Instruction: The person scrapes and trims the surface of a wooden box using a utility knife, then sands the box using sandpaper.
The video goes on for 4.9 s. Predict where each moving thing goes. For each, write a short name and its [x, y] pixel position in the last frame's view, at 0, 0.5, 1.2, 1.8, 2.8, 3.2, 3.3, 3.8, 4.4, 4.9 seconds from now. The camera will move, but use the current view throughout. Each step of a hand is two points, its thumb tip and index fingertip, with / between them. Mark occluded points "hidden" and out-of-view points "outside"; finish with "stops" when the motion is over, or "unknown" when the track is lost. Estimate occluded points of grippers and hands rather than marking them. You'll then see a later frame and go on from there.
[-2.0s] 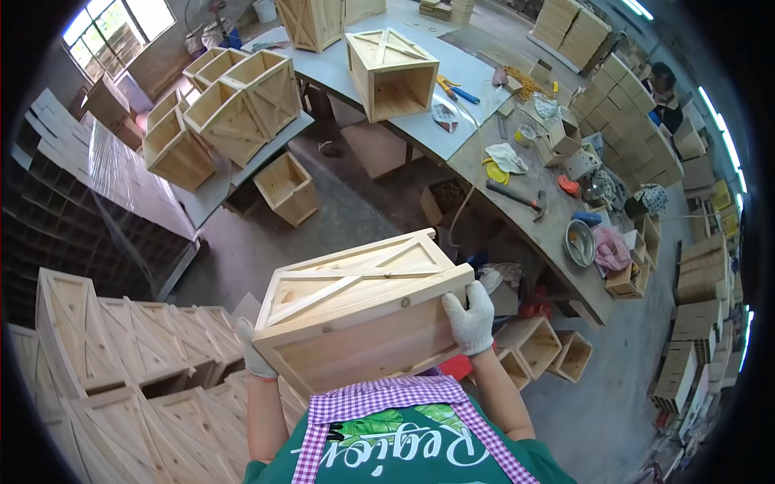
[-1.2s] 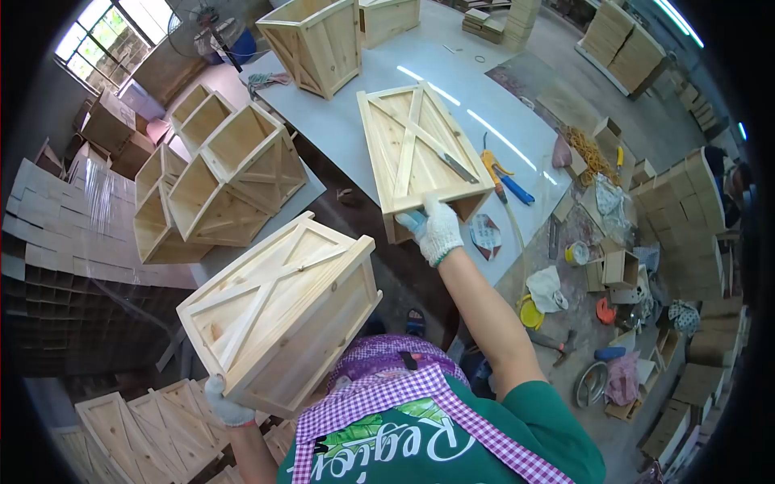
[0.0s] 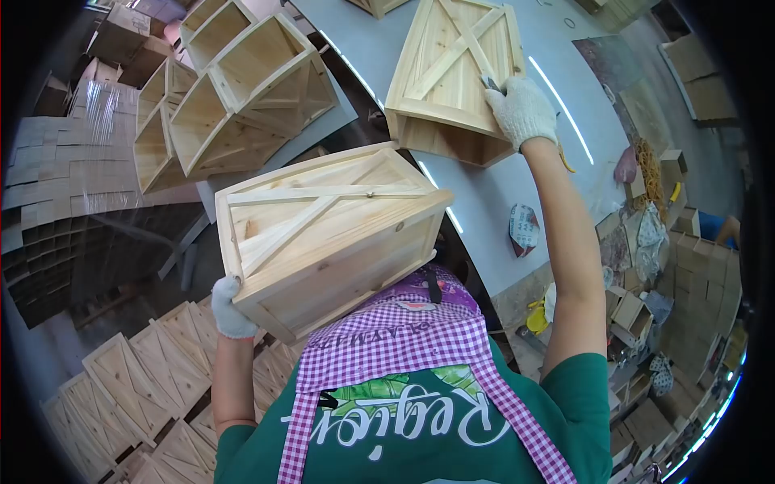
wooden box with X-braced sides: [327, 236] [363, 252] [380, 258] [407, 245] [401, 234] [402, 232] stops
metal utility knife: [493, 87] [491, 82] [486, 183] [494, 237] [487, 228] [493, 224] [489, 228] [490, 232] [489, 227] [487, 225]
left hand: [233, 283]/[255, 251] [272, 323]/[285, 279] [266, 291]/[295, 257] [317, 207]/[346, 205] [349, 165]/[358, 176] [355, 158]/[363, 168] [356, 155]/[362, 165] [368, 152]/[365, 159] stops
right hand: [488, 92]/[505, 97] [489, 89]/[499, 95] [501, 191]/[494, 181] [499, 249]/[495, 236] [497, 239]/[494, 222] [509, 233]/[499, 220] [508, 233]/[497, 223] [513, 242]/[497, 231] [500, 230]/[495, 220] [509, 228]/[497, 218]

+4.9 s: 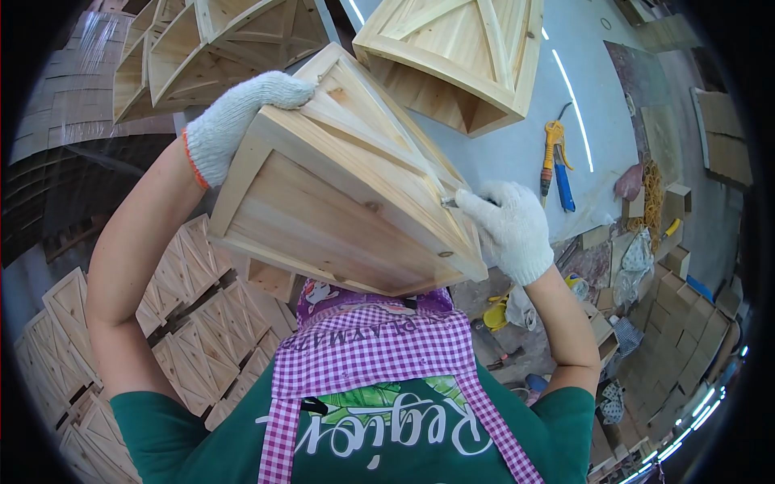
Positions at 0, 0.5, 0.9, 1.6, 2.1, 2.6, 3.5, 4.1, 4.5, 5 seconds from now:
wooden box with X-braced sides: [339, 185] [343, 186] [346, 186] [343, 186] [361, 185] [358, 196] [373, 201] [364, 201] stops
metal utility knife: [455, 202] [462, 217] [465, 202] [462, 202] [497, 184] [536, 336] [583, 294] stops
left hand: [304, 90]/[310, 94] [300, 85]/[309, 96] [299, 83]/[307, 94] [303, 86]/[309, 93] [303, 87]/[310, 99] [260, 68]/[282, 78] [281, 81]/[309, 96] [258, 89]/[290, 103] [261, 93]/[294, 106] [262, 89]/[294, 99]
right hand: [479, 212]/[467, 196] [483, 230]/[467, 213] [473, 208]/[468, 197] [469, 208]/[466, 197] [503, 197]/[504, 183] [535, 338]/[537, 336] [584, 299]/[584, 296] [580, 304]/[582, 299] [581, 297]/[582, 294] [582, 303]/[583, 299]

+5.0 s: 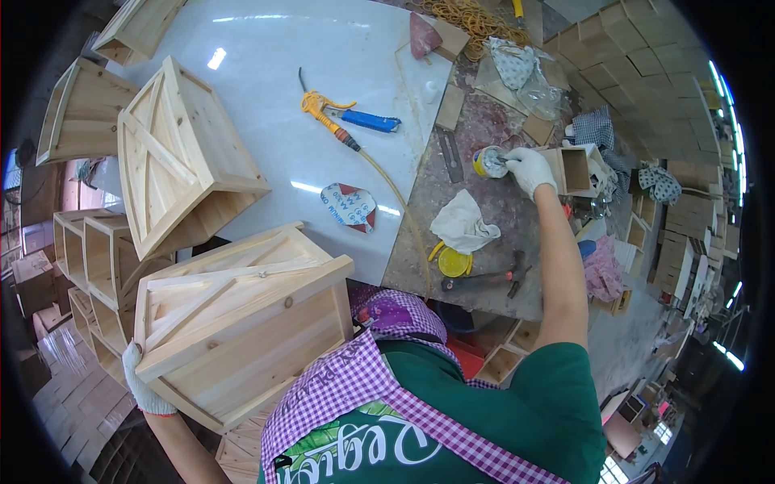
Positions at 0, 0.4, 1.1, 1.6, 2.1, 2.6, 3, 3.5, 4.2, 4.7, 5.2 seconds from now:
wooden box with X-braced sides: [237, 323] [219, 330] [202, 337] [195, 341] [194, 338] stops
metal utility knife: [503, 161] [377, 207] [266, 270] [274, 269] [260, 270] [278, 267] [268, 267] [276, 271] [279, 267] [277, 262] [265, 265]
right hand: [509, 166]/[507, 160] [396, 208]/[384, 196] [287, 261]/[267, 264] [294, 255]/[275, 260] [281, 250]/[259, 262] [293, 247]/[278, 260] [288, 247]/[266, 259] [294, 249]/[279, 261] [297, 252]/[283, 259] [291, 244]/[276, 251] [281, 241]/[260, 254]

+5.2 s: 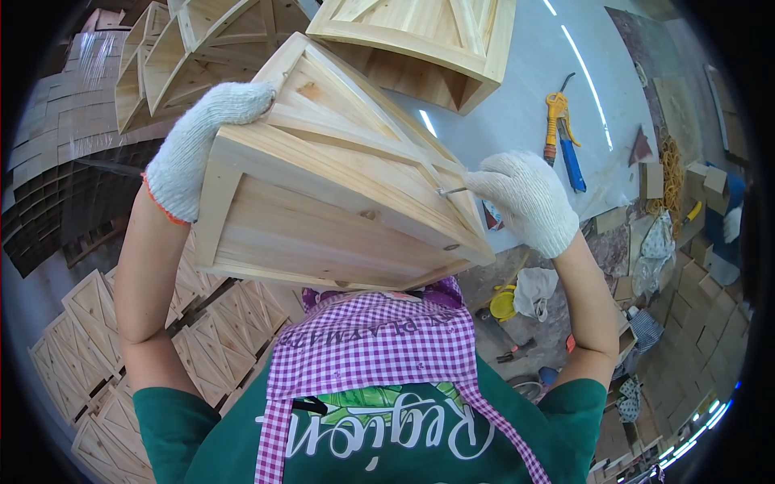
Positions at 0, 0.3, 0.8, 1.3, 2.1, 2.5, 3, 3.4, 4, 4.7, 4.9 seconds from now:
wooden box with X-braced sides: [329, 177] [330, 176] [330, 176] [328, 175] [326, 173] [330, 175] [331, 175] [330, 175] [339, 171] [342, 175] [347, 175]
metal utility knife: [457, 190] [449, 189] [459, 196] [454, 197] [462, 209] [447, 190] [467, 205] [462, 177] [459, 204] stops
left hand: [247, 88]/[264, 94] [246, 91]/[264, 95] [246, 97]/[260, 93] [238, 96]/[261, 92] [238, 100]/[259, 92] [243, 102]/[259, 97] [238, 94]/[259, 94] [237, 95]/[258, 95] [229, 101]/[244, 94] [215, 111]/[226, 105] [221, 102]/[235, 100]
right hand: [494, 192]/[469, 179] [485, 193]/[466, 184] [499, 206]/[474, 193] [490, 209]/[469, 195] [499, 218]/[476, 207] [487, 198]/[464, 185] [502, 208]/[479, 199] [491, 190]/[471, 171] [492, 212]/[478, 205] [497, 227]/[477, 211] [499, 216]/[476, 204]

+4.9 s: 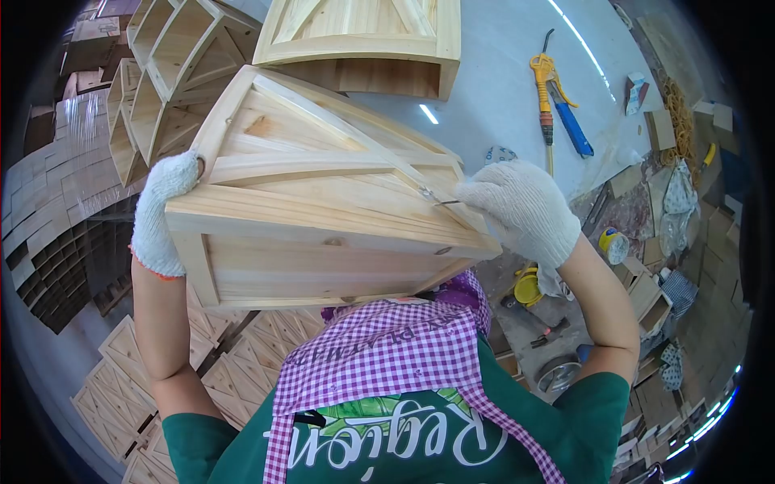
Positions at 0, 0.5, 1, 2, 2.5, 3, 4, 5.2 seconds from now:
wooden box with X-braced sides: [320, 196] [319, 196] [319, 196] [324, 207] [324, 203] [325, 220] [332, 244] [324, 255]
metal utility knife: [452, 202] [453, 189] [442, 178] [588, 214] [596, 283] [625, 243] hidden hidden
left hand: [180, 161]/[197, 152] [177, 168]/[191, 160] [180, 171]/[192, 160] [160, 181]/[194, 165] [170, 188]/[212, 166] [201, 308]/[218, 254] [270, 324]/[274, 274] [278, 346]/[292, 282]
right hand: [492, 205]/[464, 197] [475, 185]/[462, 183] [466, 173]/[453, 171] [590, 230]/[593, 216] [590, 289]/[597, 287] [619, 246]/[624, 244] [414, 278]/[449, 209] [454, 243]/[443, 190]

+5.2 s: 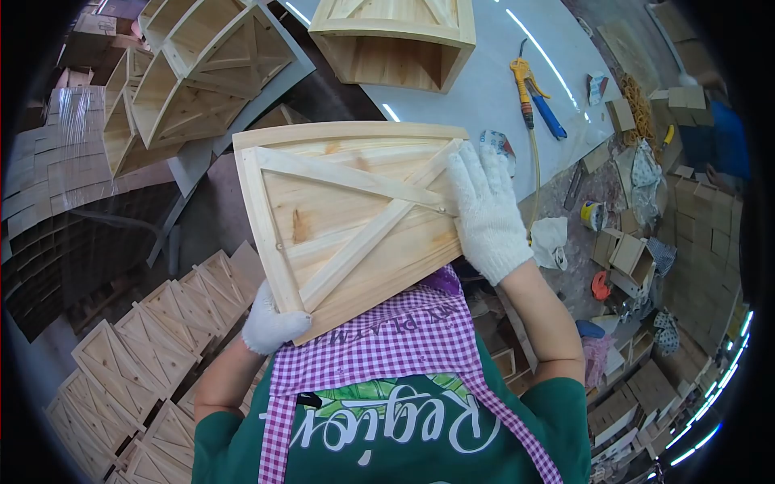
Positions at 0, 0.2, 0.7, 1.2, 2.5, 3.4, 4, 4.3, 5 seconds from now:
wooden box with X-braced sides: [351, 220] [350, 219] [321, 223] [342, 216] [335, 222] [349, 219] [333, 219] [345, 224] [344, 206]
printed sandpaper piece: [499, 151] [499, 151] [499, 151] [498, 159] [497, 166] [529, 184] [383, 139] [486, 104] [511, 175]
left hand: [308, 318]/[310, 258] [306, 315]/[308, 255] [296, 320]/[306, 262] [276, 324]/[284, 260] [251, 320]/[256, 280] [292, 330]/[291, 268] [299, 332]/[305, 265] [293, 335]/[299, 271] [254, 298]/[264, 251]
right hand: [467, 207]/[459, 157] [482, 212]/[480, 155] [481, 221]/[504, 160] [499, 169]/[515, 144] [505, 218]/[492, 176] [530, 220]/[515, 189] [408, 165]/[385, 143] [485, 137]/[484, 92] [513, 191]/[521, 168]

